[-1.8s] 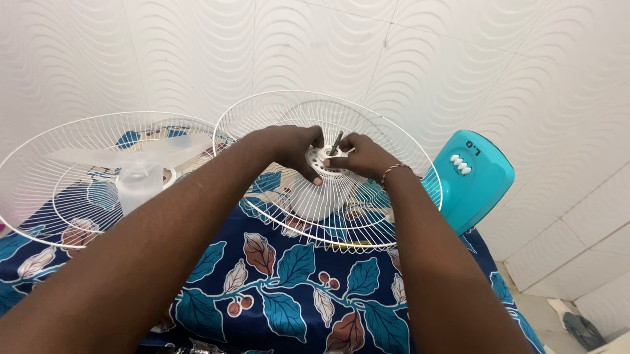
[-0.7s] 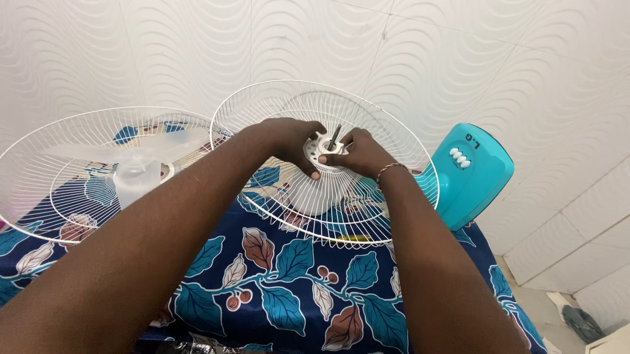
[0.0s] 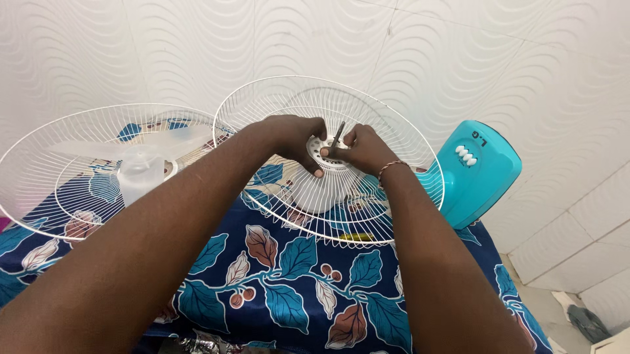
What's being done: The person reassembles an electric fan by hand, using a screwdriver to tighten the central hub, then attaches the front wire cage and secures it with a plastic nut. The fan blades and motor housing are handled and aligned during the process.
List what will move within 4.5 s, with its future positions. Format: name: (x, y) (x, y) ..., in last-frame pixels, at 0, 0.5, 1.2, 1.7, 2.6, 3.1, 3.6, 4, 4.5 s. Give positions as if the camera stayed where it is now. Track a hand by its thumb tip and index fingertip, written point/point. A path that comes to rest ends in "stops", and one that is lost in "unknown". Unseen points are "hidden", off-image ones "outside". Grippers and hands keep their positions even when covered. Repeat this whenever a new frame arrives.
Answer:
left hand: (320, 181)/(318, 137) (318, 182)/(325, 128) (318, 183)/(321, 139) (318, 180)/(323, 127) (319, 183)/(314, 142) (319, 182)/(318, 137) (318, 182)/(318, 146) (321, 166)/(318, 139) (323, 162)/(318, 141)
right hand: (322, 155)/(349, 148) (328, 159)/(339, 136) (326, 165)/(348, 153) (328, 164)/(349, 147) (326, 163)/(350, 154) (327, 160)/(353, 158) (329, 163)/(343, 142) (327, 165)/(349, 149) (331, 164)/(347, 154)

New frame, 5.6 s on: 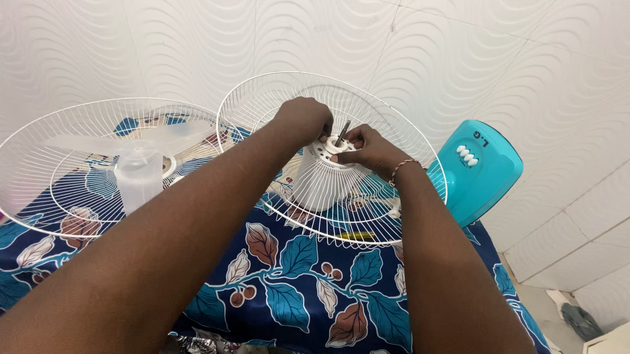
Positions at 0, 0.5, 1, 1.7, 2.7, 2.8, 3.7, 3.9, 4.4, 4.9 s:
left hand: (318, 133)/(322, 133) (328, 150)/(318, 138) (319, 143)/(322, 134) (333, 155)/(318, 138) (319, 131)/(323, 130) (318, 129)/(322, 128) (324, 159)/(320, 132) (324, 158)/(321, 133) (318, 150)/(323, 134) (317, 146)/(322, 133)
right hand: (334, 162)/(345, 139) (331, 162)/(352, 149) (332, 161)/(343, 136) (331, 166)/(351, 147) (330, 160)/(344, 139) (330, 162)/(346, 140) (331, 162)/(352, 150) (331, 161)/(351, 151) (330, 162)/(345, 145) (330, 161)/(341, 140)

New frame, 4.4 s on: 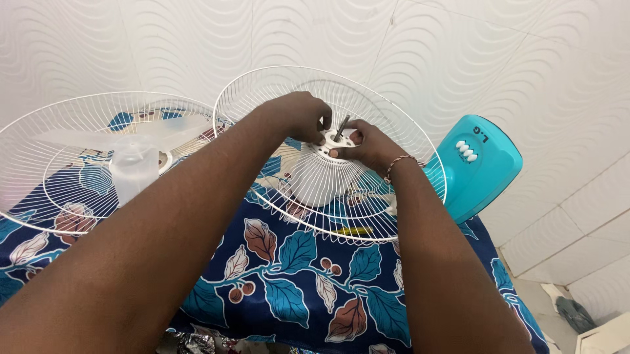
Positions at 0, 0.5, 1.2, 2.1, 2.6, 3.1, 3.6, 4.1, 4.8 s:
left hand: (318, 146)/(322, 129) (316, 141)/(321, 128) (317, 138)/(322, 127) (327, 148)/(324, 127) (322, 148)/(322, 128) (319, 138)/(321, 127) (334, 155)/(320, 127) (334, 156)/(318, 128) (324, 155)/(321, 130)
right hand: (329, 158)/(345, 140) (329, 157)/(341, 135) (345, 149)/(339, 134) (337, 157)/(348, 142) (336, 156)/(348, 149) (336, 160)/(344, 136) stops

